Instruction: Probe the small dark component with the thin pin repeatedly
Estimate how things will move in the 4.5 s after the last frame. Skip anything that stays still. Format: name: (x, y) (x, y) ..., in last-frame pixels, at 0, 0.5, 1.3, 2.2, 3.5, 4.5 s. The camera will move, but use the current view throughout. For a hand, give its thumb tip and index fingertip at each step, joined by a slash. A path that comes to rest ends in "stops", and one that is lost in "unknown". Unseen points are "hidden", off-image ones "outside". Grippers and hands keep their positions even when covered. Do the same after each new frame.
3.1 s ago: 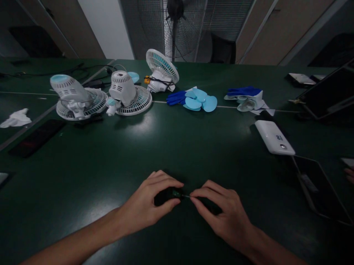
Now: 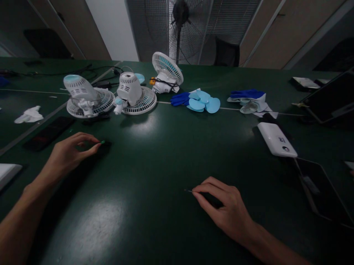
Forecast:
small black plastic casing: (105, 145) (105, 145) (106, 143) (108, 141) (125, 147) (180, 189)
tiny green circuit board: (102, 142) (106, 141) (105, 142) hidden hidden (183, 190)
left hand: (100, 148)/(97, 143) (103, 146)/(101, 141) (102, 143)/(100, 142) (106, 146)/(108, 140) (126, 154)/(126, 147) (181, 194)/(185, 189)

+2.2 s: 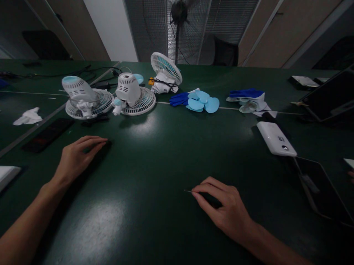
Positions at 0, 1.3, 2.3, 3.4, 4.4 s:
small black plastic casing: (107, 142) (125, 148) (180, 189) (175, 186) (105, 147)
tiny green circuit board: hidden hidden (182, 190) hidden (96, 150)
left hand: (105, 147)/(107, 141) (125, 155)/(126, 148) (181, 195)/(184, 190) (167, 187)/(177, 183) (95, 154)/(95, 149)

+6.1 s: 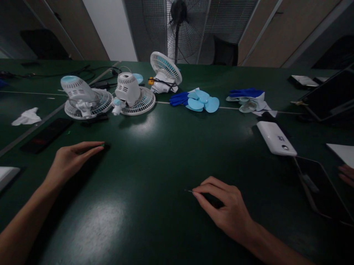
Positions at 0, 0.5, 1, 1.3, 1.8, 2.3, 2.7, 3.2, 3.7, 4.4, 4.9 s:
small black plastic casing: (106, 146) (105, 146) (106, 145) (105, 146) (136, 157) (177, 188) stops
tiny green circuit board: (104, 144) hidden hidden hidden hidden (180, 189) stops
left hand: (103, 150)/(101, 143) (105, 148)/(103, 144) (106, 146)/(103, 143) (104, 149)/(104, 145) (132, 165)/(138, 158) (180, 196)/(185, 188) (179, 193)/(183, 188) (181, 197)/(184, 191) stops
right hand: (198, 194)/(193, 194) (198, 194)/(193, 194) (198, 194)/(192, 194) (198, 193)/(192, 194) (198, 193)/(192, 194) (197, 194)/(192, 195) (198, 193)/(192, 193) (196, 194)/(190, 195) (194, 195)/(189, 197) (190, 194)/(188, 197) (189, 193)/(187, 198)

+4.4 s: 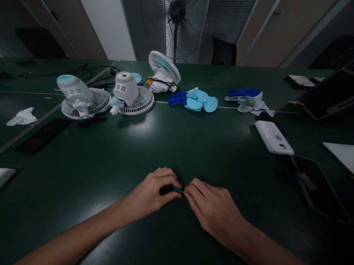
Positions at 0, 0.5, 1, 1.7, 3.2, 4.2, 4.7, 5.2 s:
thin metal pin: (183, 192) (183, 192) (185, 192) (185, 188) (185, 190) (191, 181) (199, 190) (198, 190)
small black plastic casing: (175, 188) (176, 189) (177, 191) (172, 179) (179, 189) (116, 139) (110, 138) (110, 138)
tiny green circuit board: (178, 190) (178, 190) (180, 192) (174, 180) (183, 187) (191, 184) (189, 192) (189, 188)
left hand: (182, 197)/(182, 191) (182, 197)/(182, 192) (181, 197)/(183, 190) (173, 185)/(178, 177) (177, 196)/(185, 188) (118, 144)/(120, 138) (187, 201)/(188, 187) (186, 194)/(192, 186)
right hand: (189, 194)/(186, 197) (188, 193)/(186, 198) (190, 194)/(188, 197) (193, 191)/(190, 195) (192, 192)/(189, 194) (195, 189)/(192, 181) (194, 188)/(192, 197) (194, 189)/(192, 198)

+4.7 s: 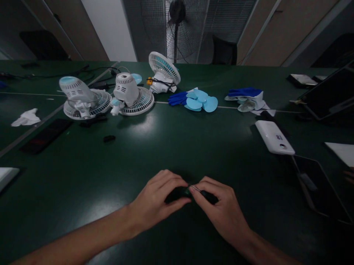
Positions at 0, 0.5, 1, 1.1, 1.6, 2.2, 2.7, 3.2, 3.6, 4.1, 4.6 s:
thin metal pin: (197, 189) (196, 189) (195, 189) (195, 190) (195, 190) (194, 190) (194, 190) (194, 191) (193, 178) (185, 193) (184, 193)
small black plastic casing: (109, 138) (109, 138) (109, 138) (109, 138) (109, 138) (111, 136) (111, 136) (111, 137) (155, 164) (174, 188) (174, 189)
tiny green circuit board: (188, 191) (188, 188) (108, 140) (108, 140) (106, 137) (108, 135) (109, 135) (109, 136) (154, 164) (176, 190) (176, 191)
left hand: (186, 200)/(186, 186) (184, 193)/(190, 186) (108, 145)/(107, 140) (107, 144)/(106, 139) (108, 141)/(106, 136) (108, 139)/(106, 134) (109, 139)/(106, 135) (109, 142)/(108, 138) (148, 169)/(151, 165) (172, 194)/(177, 189) (175, 196)/(177, 190)
right hand: (192, 188)/(190, 197) (192, 188)/(190, 197) (191, 190)/(187, 196) (191, 190)/(187, 196) (192, 191)/(188, 197) (191, 191)/(188, 197) (191, 191)/(188, 197) (190, 192)/(187, 197) (198, 187)/(189, 178) (195, 197)/(190, 197) (193, 197)/(189, 198)

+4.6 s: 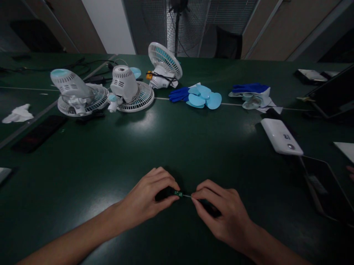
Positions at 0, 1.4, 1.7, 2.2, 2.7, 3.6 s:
small black plastic casing: (176, 193) (159, 176) (89, 142) stops
tiny green circuit board: (179, 194) hidden (86, 141) hidden hidden (86, 140)
left hand: (177, 200)/(180, 193) (152, 179)/(159, 173) (86, 148)/(88, 141) (76, 143)/(74, 133) (73, 142)/(71, 131) (90, 145)/(85, 138)

